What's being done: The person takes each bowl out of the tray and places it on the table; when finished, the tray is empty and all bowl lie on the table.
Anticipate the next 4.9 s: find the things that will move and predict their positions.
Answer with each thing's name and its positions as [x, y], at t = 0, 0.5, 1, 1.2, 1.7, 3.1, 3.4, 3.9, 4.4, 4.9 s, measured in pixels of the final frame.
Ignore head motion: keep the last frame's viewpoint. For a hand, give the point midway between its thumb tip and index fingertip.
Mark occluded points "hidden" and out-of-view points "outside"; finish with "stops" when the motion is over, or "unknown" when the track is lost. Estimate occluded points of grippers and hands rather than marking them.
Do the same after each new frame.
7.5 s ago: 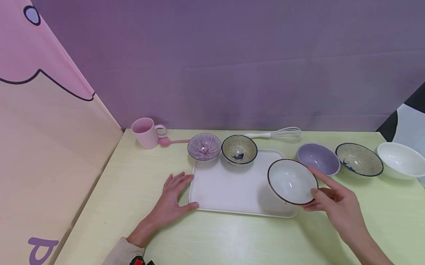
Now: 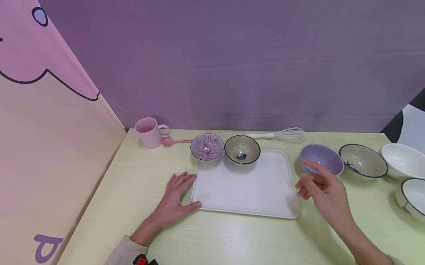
speckled beige bowl with blue motif: [242, 150] [242, 150] [242, 150] [242, 150] [242, 150] [246, 158] [252, 165] [271, 175] [293, 185] [313, 193]
right hand: [303, 168] [286, 161] [273, 156] [268, 154] [262, 149] [267, 156] [274, 162] [292, 171] [314, 181] [334, 190]

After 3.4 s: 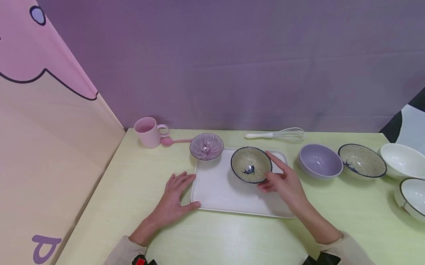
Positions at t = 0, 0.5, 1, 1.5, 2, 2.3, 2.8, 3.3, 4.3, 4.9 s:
speckled beige bowl with blue motif: [252, 165] [271, 175] [293, 185] [312, 193] [331, 199] [343, 200] [359, 201] [368, 202] [382, 203] [385, 202]
right hand: [273, 162] [292, 171] [313, 181] [333, 190] [353, 196] [365, 200] [383, 202] [394, 204] [407, 206] [410, 207]

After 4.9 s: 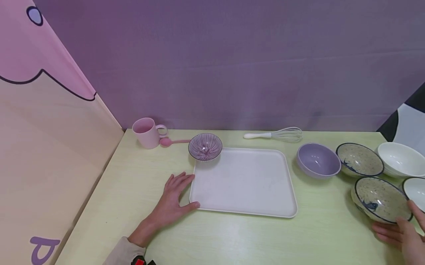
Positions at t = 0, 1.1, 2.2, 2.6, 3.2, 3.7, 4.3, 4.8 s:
right hand: [407, 205] [413, 205] [327, 176] [300, 169] [275, 160] [253, 154] [236, 147] [229, 145]

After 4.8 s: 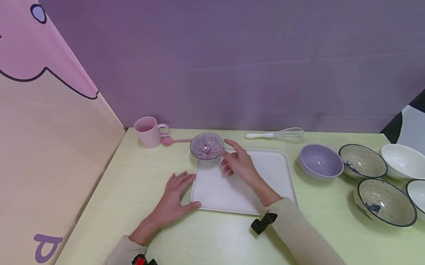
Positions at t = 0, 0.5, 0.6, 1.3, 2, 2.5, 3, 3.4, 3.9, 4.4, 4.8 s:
purple striped bowl: [207, 147] [207, 147] [207, 147] [207, 147] [212, 156] [220, 163] [245, 167] [268, 174] [294, 188] [316, 197] [324, 199]
right hand: [231, 145] [227, 144] [227, 144] [227, 145] [233, 152] [243, 158] [267, 163] [290, 170] [316, 184] [337, 195] [347, 198]

